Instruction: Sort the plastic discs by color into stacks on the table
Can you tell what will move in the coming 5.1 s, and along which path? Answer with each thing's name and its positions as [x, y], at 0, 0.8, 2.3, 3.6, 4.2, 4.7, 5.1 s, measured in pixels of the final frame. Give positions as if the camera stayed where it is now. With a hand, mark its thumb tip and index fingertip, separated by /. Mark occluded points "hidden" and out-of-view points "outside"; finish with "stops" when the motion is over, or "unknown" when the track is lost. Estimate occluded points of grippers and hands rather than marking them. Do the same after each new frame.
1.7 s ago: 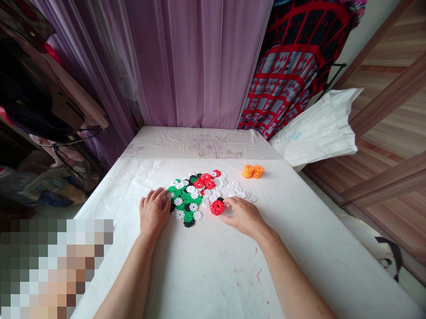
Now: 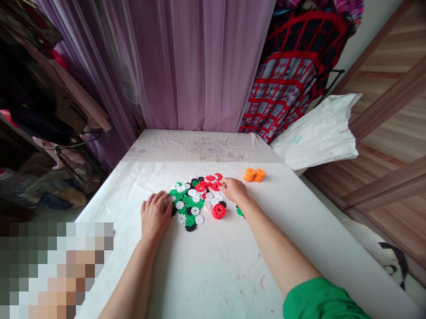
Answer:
red plastic disc: [219, 184] [220, 208] [219, 210] hidden hidden hidden hidden
red plastic disc: hidden hidden [216, 184] [221, 208] stops
red plastic disc: hidden hidden hidden [215, 184] [215, 184] [216, 184] [225, 197]
right hand: [220, 187]/[220, 187] [224, 205]/[228, 212] [226, 189]/[224, 190] [227, 214]/[222, 202] [226, 193]/[222, 191] [213, 187]/[215, 179] [224, 201]/[225, 187]

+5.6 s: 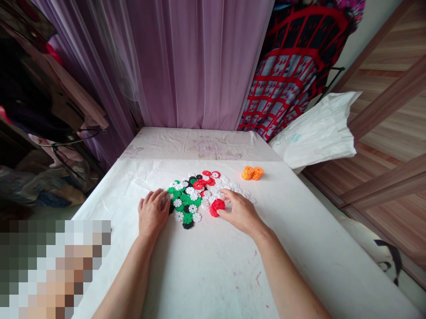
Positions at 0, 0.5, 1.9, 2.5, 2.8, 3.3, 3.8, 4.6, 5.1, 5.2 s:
red plastic disc: [216, 175] [216, 175] [216, 175] [217, 174] [221, 171] [220, 203] [218, 207] stops
right hand: [222, 210]/[217, 193] [223, 207]/[219, 192] [214, 177]/[215, 172] [215, 179]/[217, 169] [218, 176]/[220, 164] [221, 209]/[218, 189] [229, 192]/[224, 180] [219, 186]/[222, 184] [216, 185]/[219, 181] [217, 185]/[219, 181]

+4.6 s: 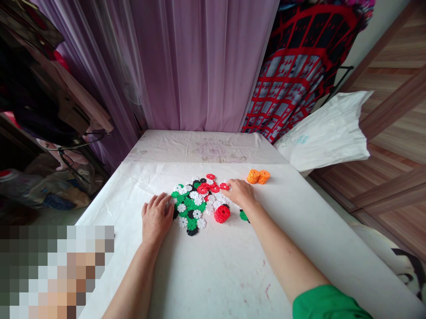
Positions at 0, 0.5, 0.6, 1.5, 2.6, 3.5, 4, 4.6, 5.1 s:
red plastic disc: [224, 186] [223, 185] [223, 184] [223, 210] [223, 211] hidden hidden hidden hidden
red plastic disc: [214, 189] [214, 189] [214, 189] [214, 189] [235, 186] [225, 209] stops
white plastic disc: hidden hidden hidden hidden [228, 185] [228, 188] [229, 188] [235, 191] hidden
right hand: [224, 190]/[226, 188] [221, 189]/[223, 184] [222, 188]/[224, 184] [226, 211]/[224, 202] [235, 190]/[235, 186] [226, 217]/[223, 206] [231, 194]/[224, 191] [234, 192]/[232, 194] [224, 190]/[226, 182]

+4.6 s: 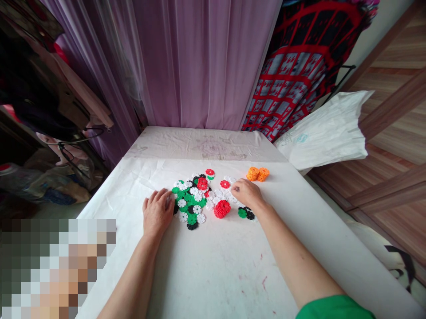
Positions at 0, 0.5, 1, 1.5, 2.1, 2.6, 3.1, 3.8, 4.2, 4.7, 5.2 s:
red plastic disc: [225, 184] [224, 183] [225, 205] [224, 207] [224, 207] hidden hidden hidden hidden hidden hidden
red plastic disc: [202, 184] [202, 184] [202, 184] [202, 184] [204, 182] [226, 202] [226, 206] [226, 206] [238, 215] [235, 230] [235, 229]
right hand: [233, 189]/[232, 191] [224, 186]/[225, 179] [229, 211]/[225, 198] [221, 191]/[218, 190] [204, 190]/[204, 180] [224, 210]/[222, 199] [218, 191]/[215, 192] [226, 193]/[222, 194] [239, 220]/[236, 214] [242, 213]/[234, 208] [235, 234]/[235, 227]

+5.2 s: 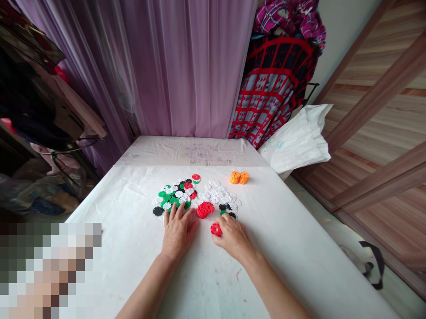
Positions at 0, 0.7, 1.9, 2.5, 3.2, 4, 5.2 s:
red plastic disc: [216, 229] [209, 207] [206, 207] [205, 208] [205, 208] [205, 208] hidden
red plastic disc: [193, 196] [193, 196] [193, 196] [193, 196] [204, 195] [216, 194] [206, 206]
left hand: [194, 220]/[194, 210] [193, 221]/[195, 208] [190, 225]/[200, 204] [176, 214]/[179, 197] [171, 208]/[170, 195] stops
right hand: [216, 233]/[216, 228] [215, 198]/[217, 188] [212, 198]/[203, 192] [203, 192]/[203, 191] [191, 197]/[190, 187] [213, 197]/[210, 181] [204, 180]/[200, 175]

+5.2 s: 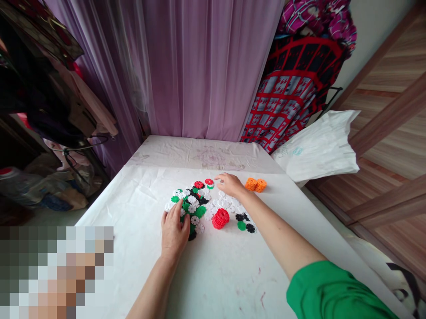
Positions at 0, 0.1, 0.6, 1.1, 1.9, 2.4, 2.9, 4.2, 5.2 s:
red plastic disc: [209, 182] [209, 181] [210, 179] [224, 212] [223, 216] [223, 214] [223, 214] [236, 226] [230, 220]
short stack of red discs: hidden hidden hidden hidden hidden [222, 216] [222, 217] [236, 227] [230, 221]
left hand: [185, 215]/[184, 200] [185, 214]/[184, 200] [185, 214]/[184, 200] [186, 214]/[184, 200] [191, 218]/[194, 205] [207, 236]/[215, 214] [201, 227]/[206, 209] [197, 224]/[199, 204] [197, 223]/[199, 205]
right hand: [218, 185]/[214, 180] [211, 184]/[211, 177] [210, 184]/[211, 173] [228, 218]/[219, 199] [229, 224]/[220, 200] [231, 233]/[222, 212] [225, 227]/[216, 202] [239, 229]/[231, 226] [233, 229]/[228, 218]

